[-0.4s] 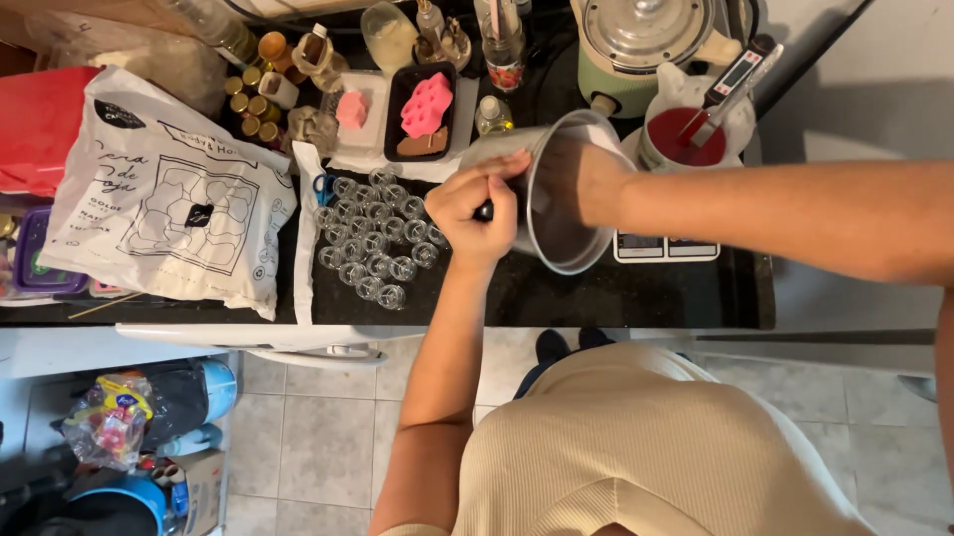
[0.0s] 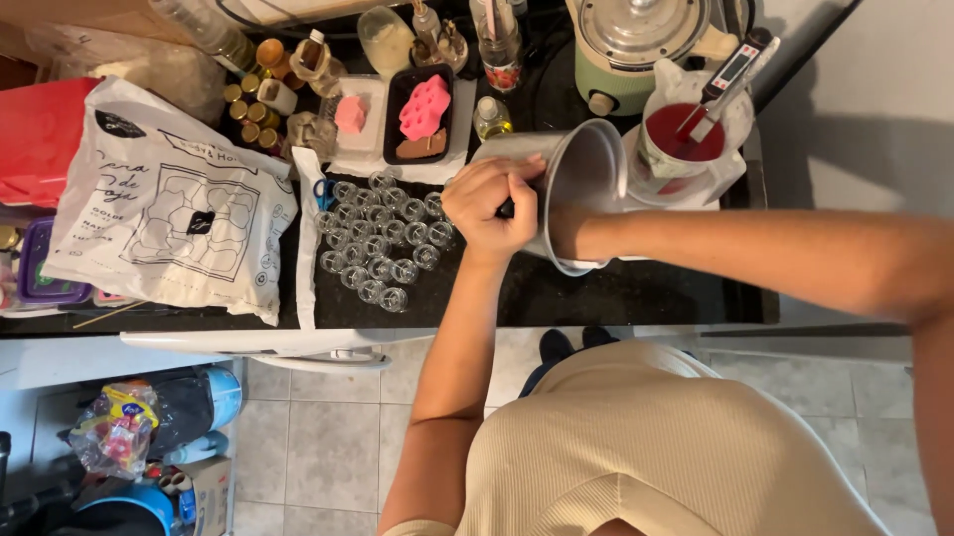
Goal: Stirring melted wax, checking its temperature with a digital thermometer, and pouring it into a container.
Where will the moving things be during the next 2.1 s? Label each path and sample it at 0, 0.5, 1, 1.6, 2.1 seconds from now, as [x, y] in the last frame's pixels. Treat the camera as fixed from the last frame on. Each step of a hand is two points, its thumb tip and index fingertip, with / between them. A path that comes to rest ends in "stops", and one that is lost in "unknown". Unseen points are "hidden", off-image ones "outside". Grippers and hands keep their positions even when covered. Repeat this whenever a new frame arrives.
metal pouring pot with black handle: [553, 194] [552, 191] [556, 195] [543, 196] [531, 192]
white paper towel: hidden hidden hidden [576, 217] [619, 191]
left hand: [521, 166]/[538, 194] [495, 181]/[524, 195] [507, 174]/[524, 200] [470, 169]/[498, 192] [458, 166]/[487, 191]
right hand: [524, 210]/[520, 212] [513, 219]/[498, 206] [510, 251]/[507, 243] [570, 216]/[546, 186] [640, 207]/[627, 197]

